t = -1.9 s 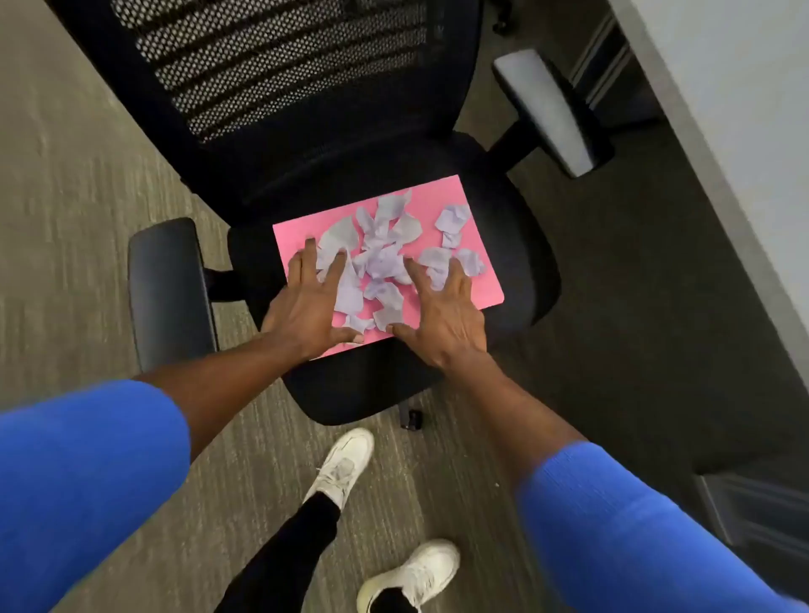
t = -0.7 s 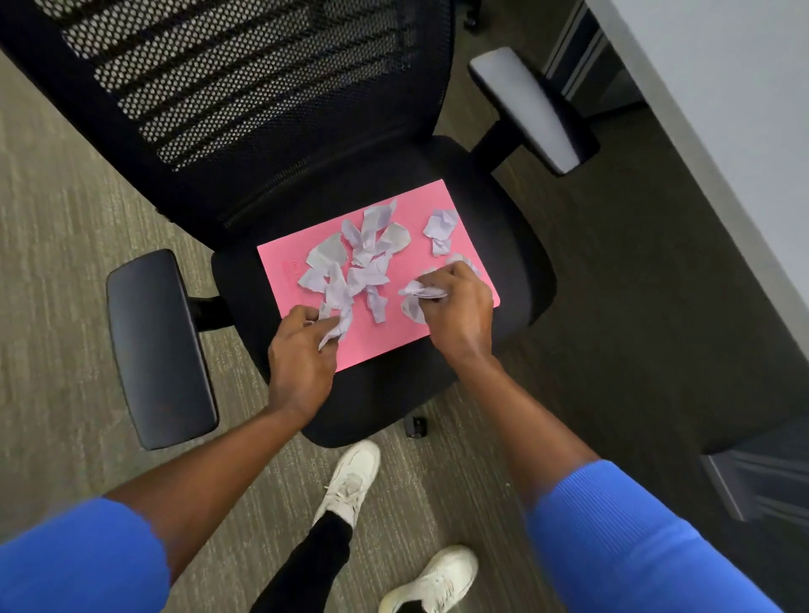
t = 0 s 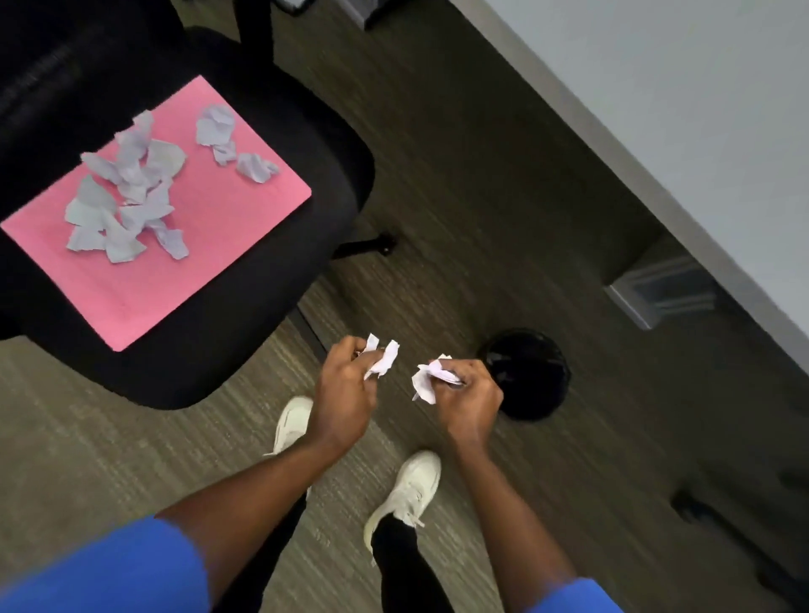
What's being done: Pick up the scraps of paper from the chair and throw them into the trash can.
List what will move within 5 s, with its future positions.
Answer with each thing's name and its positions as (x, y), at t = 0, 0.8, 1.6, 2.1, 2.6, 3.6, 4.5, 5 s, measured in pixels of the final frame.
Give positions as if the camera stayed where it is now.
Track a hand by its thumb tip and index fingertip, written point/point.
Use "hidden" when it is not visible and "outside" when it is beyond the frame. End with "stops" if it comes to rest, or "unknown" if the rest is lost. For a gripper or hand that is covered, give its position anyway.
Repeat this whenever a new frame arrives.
white paper scraps: (380, 355) (531, 374) hidden hidden hidden hidden hidden hidden
white paper scraps: (432, 377) (551, 374) hidden hidden hidden hidden hidden hidden
white paper scraps: (101, 225) (101, 225) (101, 225) (101, 225) (101, 225) (148, 234) (248, 285) (447, 340)
white paper scraps: (225, 142) (225, 142) (225, 142) (225, 142) (225, 142) (208, 202) (357, 279) (490, 379)
left hand: (368, 376)/(384, 355) (531, 380)/(525, 373) (471, 403)/(473, 405) (335, 328)/(339, 331) (178, 221)/(44, 201) (109, 256)/(116, 243) (226, 290)/(226, 277) (437, 342)/(440, 336)
right hand: (438, 382)/(432, 364) (545, 374)/(550, 367) (503, 372)/(508, 357) (374, 287)/(389, 259) (183, 190)/(218, 110) (186, 201)/(187, 190) (346, 286)/(343, 272) (486, 386)/(491, 380)

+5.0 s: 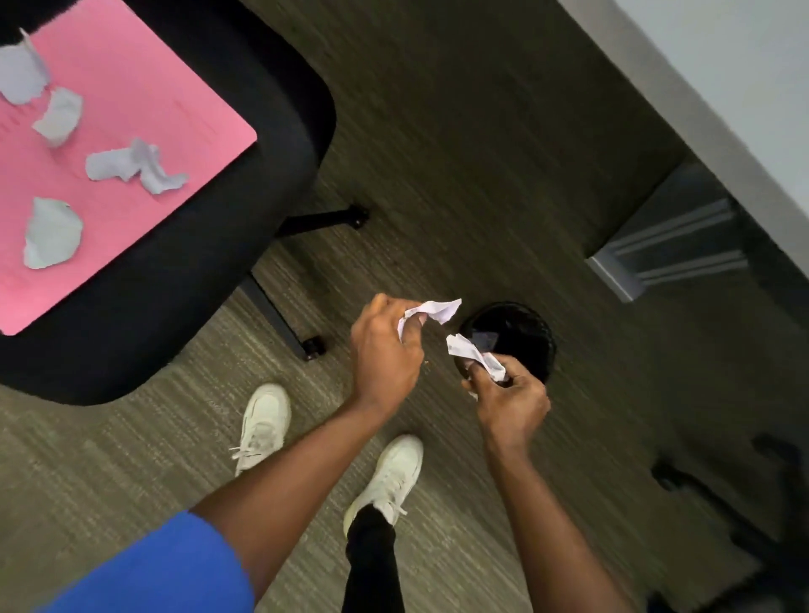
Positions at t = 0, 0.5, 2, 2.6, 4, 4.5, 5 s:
white paper scraps: (427, 312) (513, 337) hidden hidden hidden hidden hidden
white paper scraps: (475, 355) (535, 360) hidden hidden hidden hidden hidden
white paper scraps: (52, 233) (52, 233) (52, 233) (45, 218) (132, 128) (368, 236) (499, 333)
white paper scraps: (135, 166) (135, 166) (135, 166) (115, 167) (249, 175) (424, 281) (527, 359)
left hand: (415, 314)/(418, 307) (506, 342)/(495, 340) (217, 247)/(197, 241) (44, 243)/(34, 230) (123, 117)/(122, 124) (364, 230)/(357, 233) (498, 328)/(490, 335)
right hand: (471, 363)/(477, 356) (531, 361)/(533, 360) (292, 207)/(302, 147) (116, 173)/(101, 148) (243, 175)/(238, 159) (421, 280)/(419, 275) (522, 367)/(523, 365)

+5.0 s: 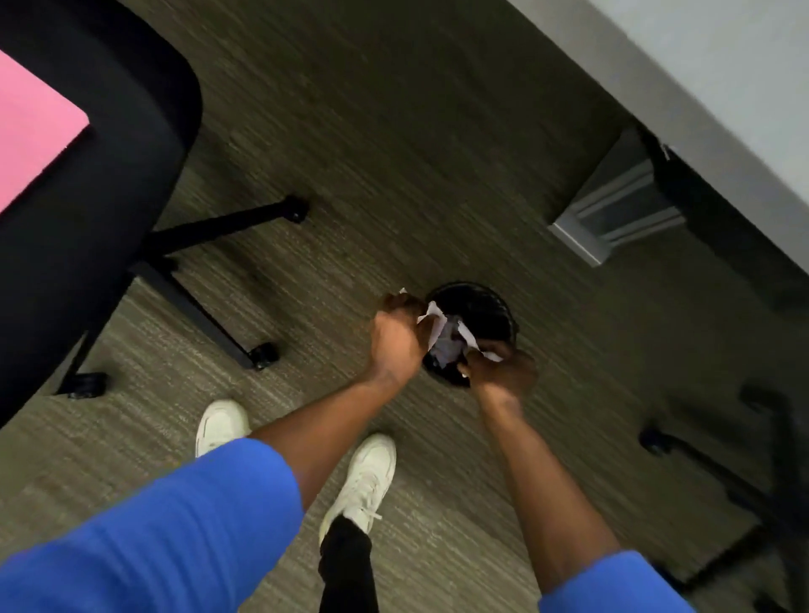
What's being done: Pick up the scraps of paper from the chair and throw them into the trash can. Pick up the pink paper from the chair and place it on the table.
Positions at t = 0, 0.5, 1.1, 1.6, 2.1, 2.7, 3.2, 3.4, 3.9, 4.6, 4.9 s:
pink paper folder: (30, 124) (30, 124) (30, 124) (30, 124) (30, 124) outside outside (55, 205) (309, 339) (374, 405) (381, 401)
white paper scraps: (432, 319) (462, 333) hidden hidden hidden hidden hidden hidden hidden hidden hidden
left hand: (430, 313)/(423, 322) (466, 343)/(462, 333) (416, 341)/(415, 347) (152, 273)/(163, 286) outside outside outside outside (240, 294)/(242, 284) (348, 358)/(348, 346) (347, 356)/(349, 345)
right hand: (468, 351)/(470, 349) (480, 351)/(489, 341) (441, 339)/(450, 329) (269, 269)/(267, 252) outside/(55, 175) outside/(44, 189) (119, 230)/(148, 198) (218, 242)/(236, 203) (406, 358)/(423, 346) (431, 368)/(471, 326) (478, 355)/(521, 330)

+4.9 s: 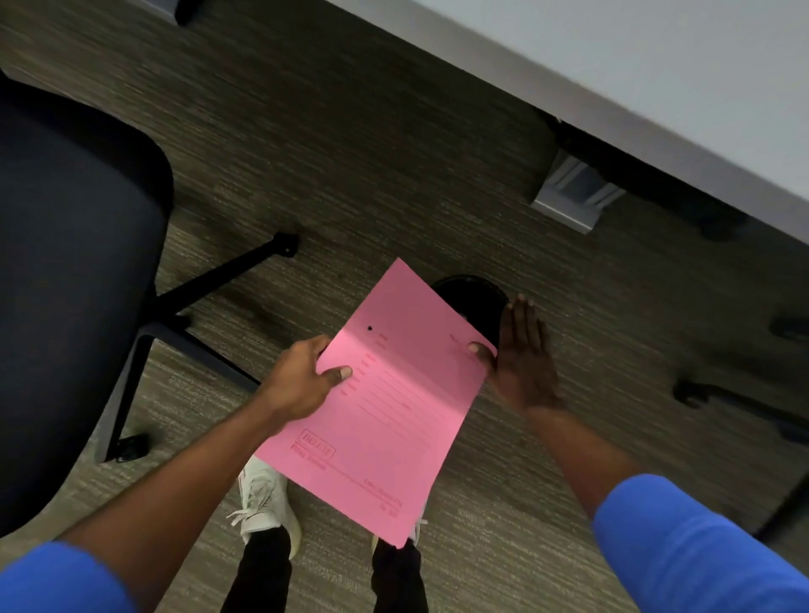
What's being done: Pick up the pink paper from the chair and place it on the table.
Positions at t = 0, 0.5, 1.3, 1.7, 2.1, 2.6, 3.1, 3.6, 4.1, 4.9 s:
pink paper folder: (383, 402) (361, 395) (214, 408) (93, 369) (29, 117) hidden outside outside outside outside
left hand: (348, 368)/(348, 358) (313, 368)/(310, 358) (53, 444)/(70, 421) outside unknown
right hand: (474, 342)/(513, 310) (451, 388)/(478, 388) (353, 391)/(369, 316) (310, 333)/(361, 173) unknown

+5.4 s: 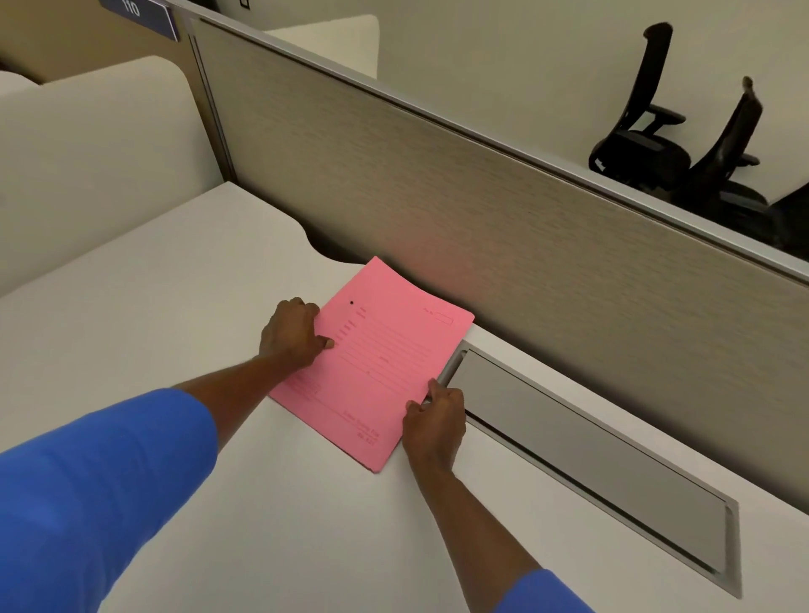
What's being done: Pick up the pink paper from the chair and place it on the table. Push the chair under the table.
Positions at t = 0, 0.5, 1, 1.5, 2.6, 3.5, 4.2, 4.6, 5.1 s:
pink paper folder: (375, 360) (373, 361) (352, 363) stops
left hand: (336, 340)/(314, 316) (313, 316)/(287, 326) (262, 496)/(239, 515) outside unknown
right hand: (414, 403)/(430, 380) (412, 415)/(426, 395) (386, 592)/(379, 565) outside outside unknown

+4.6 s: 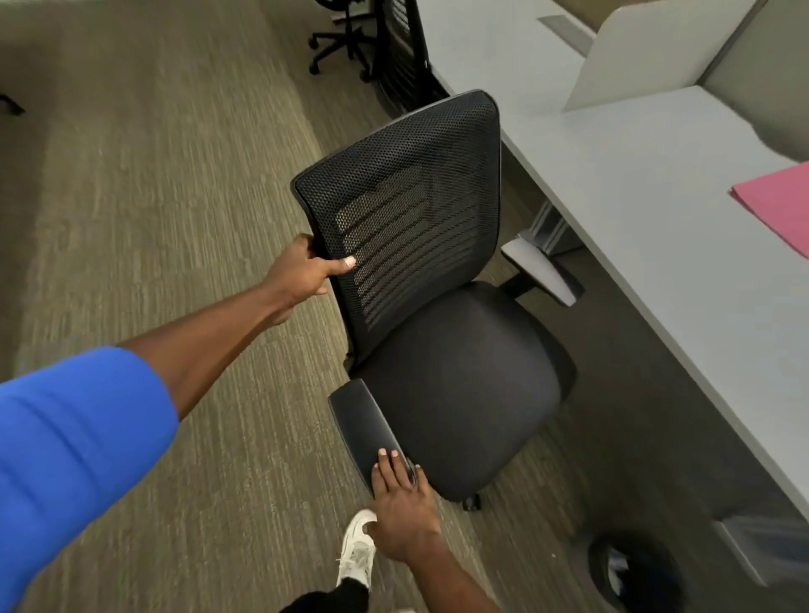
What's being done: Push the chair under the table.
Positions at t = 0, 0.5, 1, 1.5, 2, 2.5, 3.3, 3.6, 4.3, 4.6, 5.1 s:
black mesh office chair: (436, 341) (426, 344) (418, 364) (426, 363) (444, 374) (472, 369) (544, 363) (561, 363) (599, 362) stops
left hand: (354, 260)/(332, 246) (326, 346)/(323, 343) (231, 305)/(248, 288) (294, 241)/(288, 217) (346, 246)/(343, 218) (405, 241)/(401, 214) (555, 235)/(544, 209) (606, 233)/(589, 209) (670, 217)/(643, 202) (676, 214)/(649, 201) (671, 218)/(651, 203)
right hand: (368, 516)/(379, 458) (412, 559)/(431, 494) (297, 511)/(371, 462) (301, 430)/(368, 430) (358, 426)/(428, 430) (447, 416)/(510, 414) (624, 388)/(681, 385) (678, 379)/(733, 380) (756, 352)/(797, 373) (760, 349)/(802, 371) (763, 350)/outside

